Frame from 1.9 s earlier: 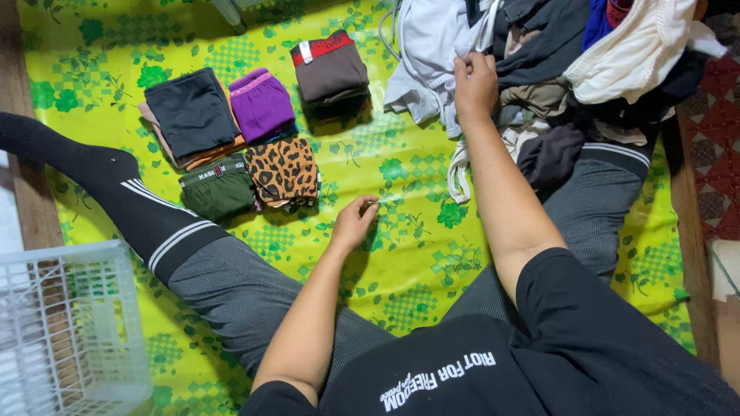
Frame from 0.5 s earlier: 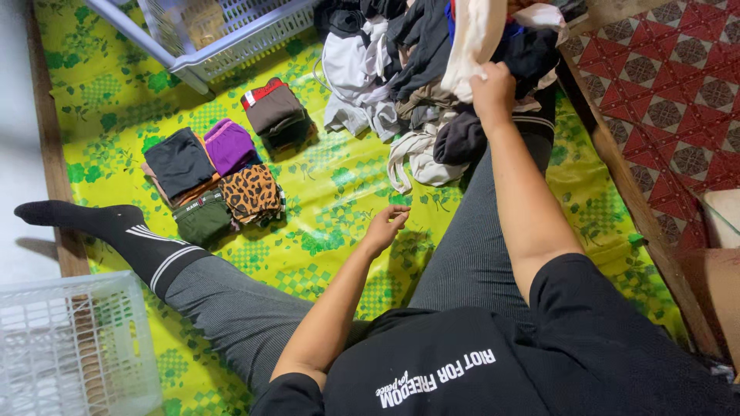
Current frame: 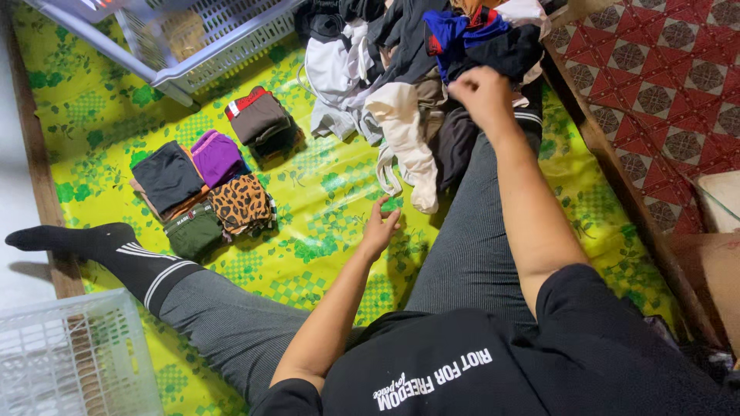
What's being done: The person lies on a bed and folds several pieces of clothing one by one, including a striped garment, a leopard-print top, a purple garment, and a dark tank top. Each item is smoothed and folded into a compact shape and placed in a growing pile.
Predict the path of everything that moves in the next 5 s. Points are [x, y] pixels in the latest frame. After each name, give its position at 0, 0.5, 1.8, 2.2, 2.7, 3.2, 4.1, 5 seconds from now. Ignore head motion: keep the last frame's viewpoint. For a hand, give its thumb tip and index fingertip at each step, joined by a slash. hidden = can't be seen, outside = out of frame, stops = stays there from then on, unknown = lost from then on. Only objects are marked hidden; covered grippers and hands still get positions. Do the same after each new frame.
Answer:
dark gray tank top: [405, 44] [405, 44] [423, 125] [433, 135] [434, 147] [391, 216] [396, 240] [368, 237]
blue and red garment: [459, 35] [450, 102] hidden hidden hidden [413, 170] stops
large off-white garment: hidden hidden [414, 47] [414, 47] [414, 47] [414, 47] [403, 140] [435, 93]
left hand: [398, 211]/[388, 198] [401, 208]/[387, 194] [383, 173]/[411, 180] [425, 202]/[424, 173] [441, 239]/[405, 184] [341, 207]/[360, 194] [363, 242]/[363, 242] [324, 241]/[350, 234]
right hand: [454, 89]/[461, 85] [442, 81]/[459, 76] [406, 256]/[403, 247] [471, 119]/[507, 83] [442, 160]/[436, 144] [456, 165]/[457, 149] [429, 144]/[424, 134] [406, 243]/[402, 216]

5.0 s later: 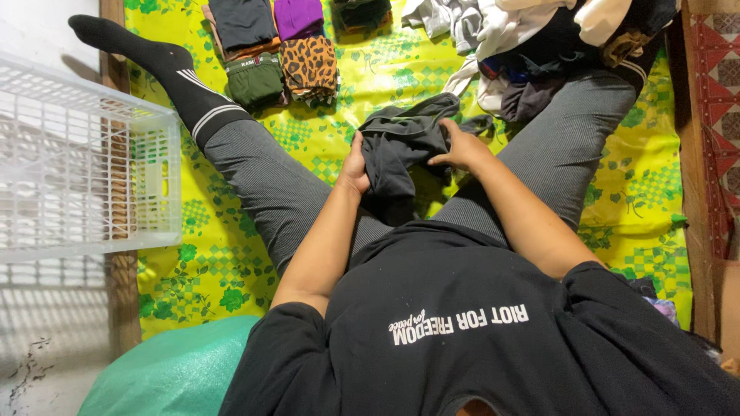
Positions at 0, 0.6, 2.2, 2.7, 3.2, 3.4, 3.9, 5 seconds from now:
dark gray tank top: [402, 144] [394, 139] [388, 33] [389, 116] [386, 107] [391, 109] [422, 112] [406, 75]
left hand: [359, 131]/[386, 134] [363, 116]/[389, 114] [206, 29]/[204, 15] [312, 168]/[319, 162] [306, 157]/[313, 145] [310, 164]/[317, 152] [285, 110]/[265, 81] [262, 139]/[274, 131]
right hand: [438, 162]/[443, 135] [458, 107]/[475, 100] unknown

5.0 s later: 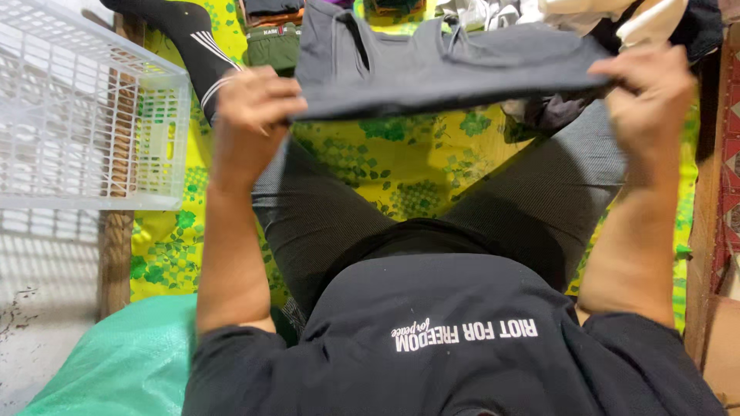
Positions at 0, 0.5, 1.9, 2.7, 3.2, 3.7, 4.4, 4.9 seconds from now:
dark gray tank top: [445, 72] [414, 118] [415, 107] [414, 101] [416, 108] [416, 112] stops
left hand: [285, 117]/[300, 110] [324, 164]/[330, 155] [329, 95]/[324, 95] [379, 103]/[381, 87] [383, 119]/[361, 89] [374, 113]/[361, 91] [387, 136]/[373, 93] [361, 124]/[326, 102]
right hand: [615, 99]/[594, 77] [523, 157]/[518, 149] [503, 88]/[515, 84] [449, 94]/[444, 76] [452, 93]/[474, 68] [444, 100]/[451, 76] [393, 125]/[398, 97] [495, 129]/[521, 106]

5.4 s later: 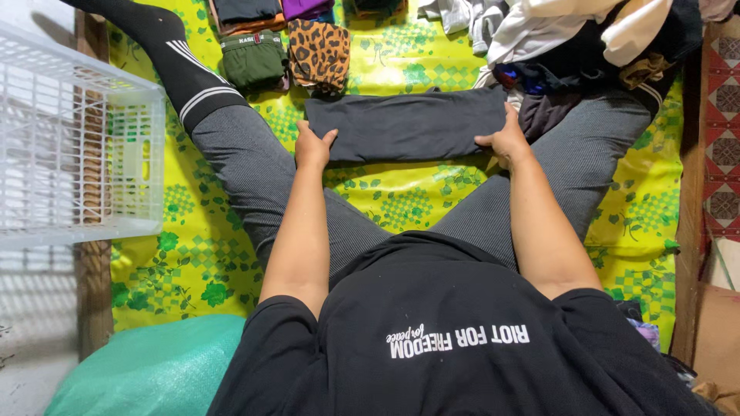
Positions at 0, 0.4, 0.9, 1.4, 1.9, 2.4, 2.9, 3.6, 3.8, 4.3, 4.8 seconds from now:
dark gray tank top: [405, 127] [403, 134] [405, 138] [404, 134] [396, 136] [394, 135] [399, 136] [404, 130] [403, 133] [401, 133] [406, 152]
left hand: [335, 132]/[306, 123] [348, 132]/[349, 99] [369, 132]/[348, 107] [364, 128]/[342, 104] [331, 121]/[319, 102] [317, 125]/[309, 115] [308, 135]/[308, 135] [313, 118]/[313, 121] [318, 123]/[314, 125] [305, 152]/[310, 125] [326, 199]/[328, 197]
right hand: [480, 136]/[501, 102] [450, 130]/[451, 101] [441, 122]/[460, 96] [437, 122]/[457, 95] [446, 113]/[446, 90] [467, 119]/[465, 116] [499, 141]/[501, 134] [495, 108]/[499, 101] [486, 119]/[493, 104] [514, 136]/[507, 131] [505, 163]/[493, 169]

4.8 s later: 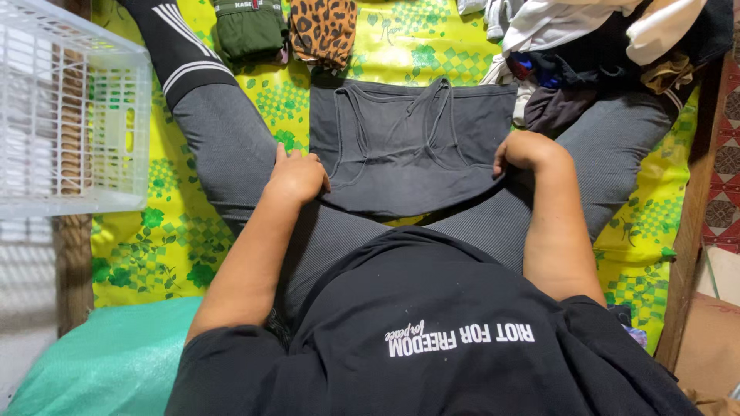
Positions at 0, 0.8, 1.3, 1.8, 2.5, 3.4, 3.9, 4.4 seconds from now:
dark gray tank top: [410, 144] [406, 145] [408, 143] [407, 146] [414, 150] [416, 128] [446, 79] [413, 143]
left hand: [323, 190]/[325, 188] [363, 172]/[342, 152] [353, 168]/[339, 149] [347, 167]/[335, 149] [322, 188]/[329, 180] [259, 159]/[269, 144] [240, 58]/[239, 46] [306, 195]/[315, 185]
right hand: [511, 163]/[498, 168] [446, 169]/[468, 155] [456, 170]/[471, 165] [462, 183]/[464, 151] [510, 199]/[485, 162] [596, 177]/[585, 162] [652, 68]/[653, 52] [532, 186]/[520, 175]

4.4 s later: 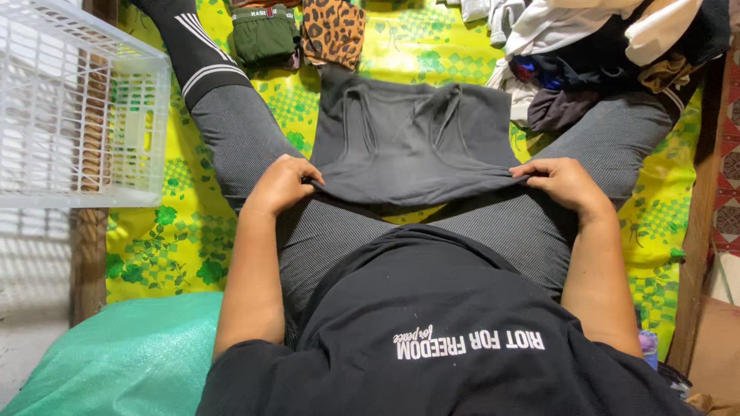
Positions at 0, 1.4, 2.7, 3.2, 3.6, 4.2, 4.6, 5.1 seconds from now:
dark gray tank top: [413, 139] [406, 126] [402, 125] [400, 123] [397, 125] [391, 125] [405, 129] [410, 120]
left hand: [310, 187]/[319, 178] [324, 104]/[297, 99] [382, 126]/[372, 95] [377, 123]/[368, 92] [385, 134]/[383, 105] [327, 117]/[287, 104] [331, 124]/[307, 111] [352, 109]/[335, 89]
right hand: [530, 182]/[518, 172] [487, 100]/[507, 105] [440, 106]/[461, 80] [422, 119]/[435, 91] [397, 138]/[399, 108] [437, 101]/[453, 74] [340, 148]/[346, 108] [378, 98]/[367, 99]

